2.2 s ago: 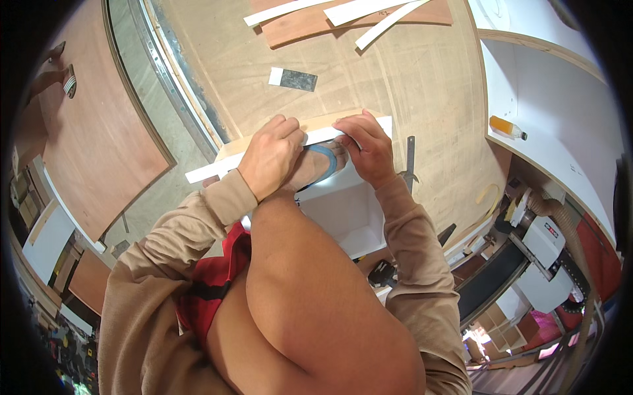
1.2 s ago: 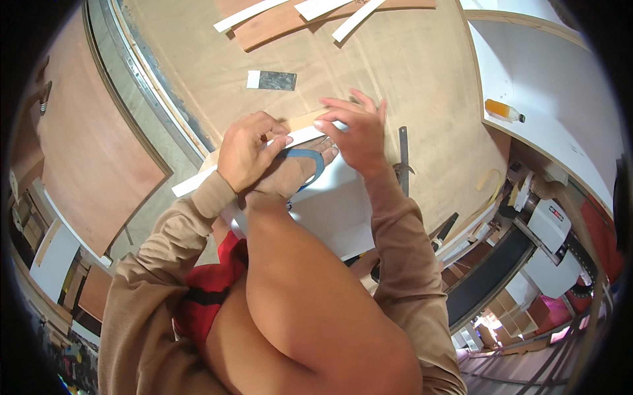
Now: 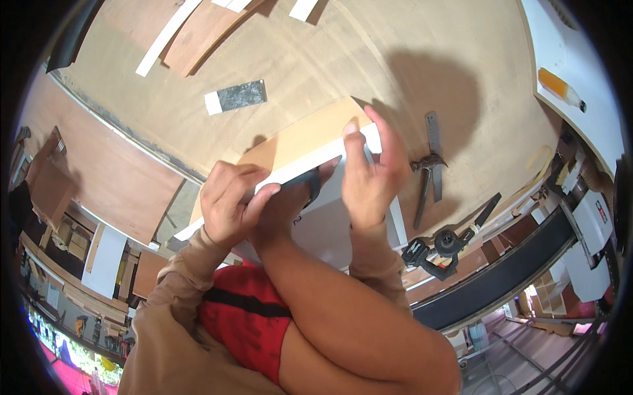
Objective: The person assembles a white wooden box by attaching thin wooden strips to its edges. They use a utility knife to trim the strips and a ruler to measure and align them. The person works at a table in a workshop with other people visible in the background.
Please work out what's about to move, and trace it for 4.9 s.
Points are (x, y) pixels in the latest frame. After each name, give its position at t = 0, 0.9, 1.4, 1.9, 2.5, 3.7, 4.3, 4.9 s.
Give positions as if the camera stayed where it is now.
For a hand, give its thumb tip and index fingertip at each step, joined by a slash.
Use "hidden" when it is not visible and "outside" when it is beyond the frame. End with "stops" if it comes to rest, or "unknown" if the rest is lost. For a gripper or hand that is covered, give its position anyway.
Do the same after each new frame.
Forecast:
long white edge banding strip: (289, 172) (242, 194) stops
left hand: (274, 187)/(264, 174) (229, 215)/(223, 205) (216, 220)/(214, 208) (215, 218)/(213, 203) (215, 218)/(210, 207) (212, 214)/(210, 208) (225, 215)/(219, 207) (224, 215)/(216, 199)
right hand: (355, 130)/(371, 113) (270, 188)/(256, 175) (266, 190)/(262, 175) (262, 191)/(258, 175) (269, 186)/(257, 175) (252, 195)/(238, 187) (246, 198)/(237, 187) (254, 196)/(247, 185)

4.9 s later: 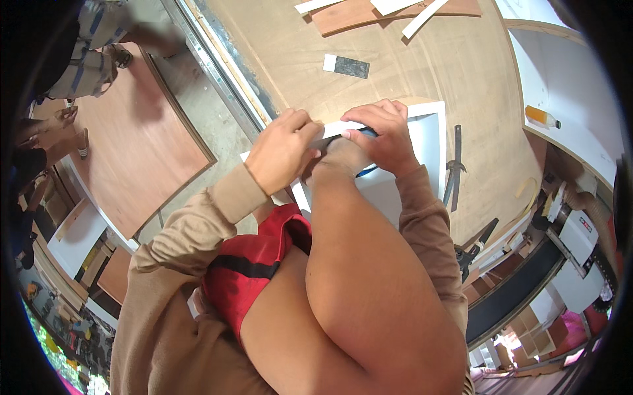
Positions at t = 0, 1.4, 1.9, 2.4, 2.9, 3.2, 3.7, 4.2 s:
white wooden drawer box marked A2: (378, 188) (378, 188) (378, 188) (378, 188) (378, 188) (378, 188) (378, 188) (384, 241)
long white edge banding strip: (338, 127) (362, 122) (364, 123) (372, 129) (365, 116) (359, 120) (371, 106) (408, 88)
left hand: (312, 146)/(316, 123) (277, 152)/(269, 149) (279, 147)/(276, 147) (286, 146)/(287, 144) (290, 141)/(287, 133) (293, 143)/(284, 133) (276, 120)/(269, 114) (278, 103)/(271, 99)
right hand: (347, 135)/(347, 122) (298, 152)/(291, 142) (300, 151)/(291, 141) (310, 156)/(305, 140) (297, 132)/(304, 130) (296, 142)/(298, 137) (298, 120)/(298, 114) (310, 211)/(315, 206)

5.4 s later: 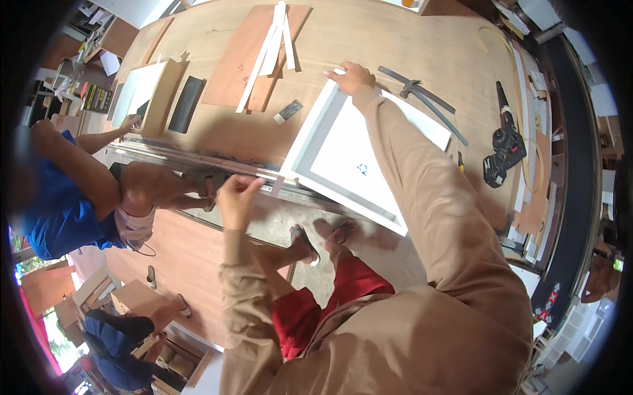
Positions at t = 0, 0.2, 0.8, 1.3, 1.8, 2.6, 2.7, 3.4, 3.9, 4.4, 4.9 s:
long white edge banding strip: (309, 128) (309, 119) (318, 126) (313, 120) (315, 123) (311, 122) (309, 121) (307, 118) (303, 117) (302, 125) (308, 124)
left hand: (255, 181)/(249, 184) (285, 165)/(277, 172) (293, 173)/(282, 182) (308, 127)/(304, 119) (333, 79)/(330, 73) (332, 86)/(326, 79) (329, 80)/(325, 79) (324, 71)/(330, 73) (329, 72)/(329, 76) (338, 70)/(336, 70) (307, 127)/(296, 116)
right hand: (335, 73)/(347, 68) (334, 68)/(340, 71) (338, 73)/(346, 77) (339, 73)/(345, 76) (338, 77)/(341, 81) (342, 80)/(335, 77) (342, 77)/(336, 76) (335, 71)/(338, 77) (343, 71)/(342, 75) (440, 183)/(450, 184) (434, 191)/(445, 193)

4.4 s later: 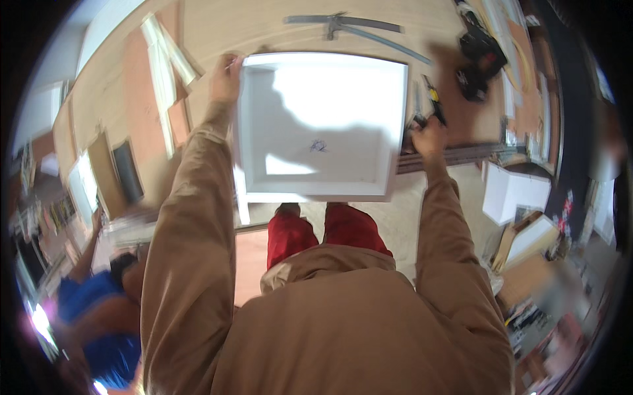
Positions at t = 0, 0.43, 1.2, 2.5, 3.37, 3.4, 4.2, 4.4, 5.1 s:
black-handled scissors: (417, 114) (413, 116) (316, 215) (287, 192) (295, 191) (296, 193) (428, 136) (424, 132) (411, 101)
small white banding offcut: hidden hidden hidden hidden (252, 200) (249, 202) (235, 178) hidden hidden
left hand: (239, 59)/(237, 58) (242, 138)/(226, 130) (250, 190)/(254, 193) (250, 187)/(254, 190) (255, 197)/(255, 196) (252, 196)/(251, 193) (251, 188)/(242, 187) (244, 187)/(242, 183) (249, 184)/(239, 175)
right hand: (412, 120)/(424, 115) (409, 127)/(423, 125) (317, 225)/(330, 223) (287, 208)/(306, 205) (295, 211)/(315, 203) (300, 211)/(319, 202) (420, 143)/(422, 147) (423, 142)/(432, 143) (411, 115)/(422, 108)

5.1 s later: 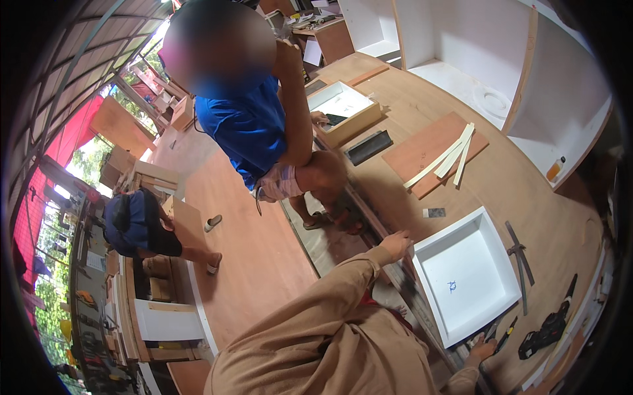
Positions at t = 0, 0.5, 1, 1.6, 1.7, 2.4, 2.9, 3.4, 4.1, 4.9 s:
small white banding offcut: hidden hidden hidden (392, 229) (393, 236) (399, 234) (387, 240) (392, 253) hidden hidden
left hand: (406, 254)/(408, 245) (405, 254)/(403, 249) (388, 246)/(384, 246) (389, 230)/(387, 229) (395, 231)/(394, 228) (393, 230)/(391, 230) (381, 243)/(378, 240) (383, 255)/(385, 249) (374, 226)/(375, 223) (381, 251)/(384, 250)
right hand: (484, 336)/(493, 339) (507, 295)/(509, 292) (377, 270)/(346, 243) (364, 221)/(365, 225) (377, 262)/(380, 263) (393, 339)/(393, 344) (402, 326)/(405, 330) (408, 336)/(411, 339) (406, 343)/(407, 347) (418, 327)/(422, 327)

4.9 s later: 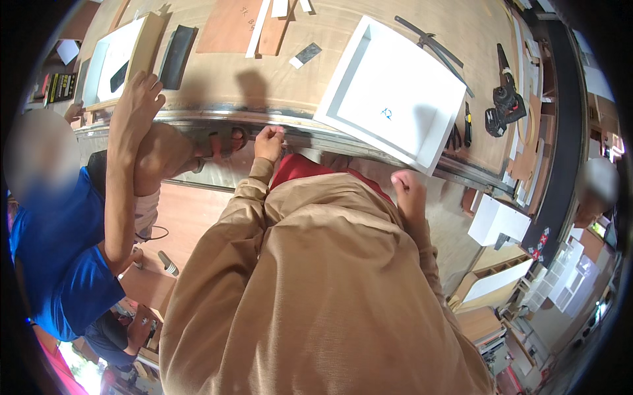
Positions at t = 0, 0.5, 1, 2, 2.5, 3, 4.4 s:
white wooden drawer box marked A2: (392, 94) (397, 98) (407, 105) (385, 100) stops
flat gray scraper blade with white end: (306, 55) (306, 55) (306, 55) (306, 55) (298, 60) (328, 72) (335, 123)
left hand: (282, 132)/(283, 127) (311, 122)/(308, 112) (306, 118)/(303, 114) (302, 121)/(295, 123) (318, 123)/(314, 125) (320, 121)/(318, 123) (330, 121)/(318, 107)
right hand: (391, 178)/(395, 175) (349, 139)/(346, 126) (351, 132)/(346, 127) (338, 117)/(337, 116) (306, 62)/(294, 54) (333, 77)/(337, 69) (341, 130)/(345, 126)

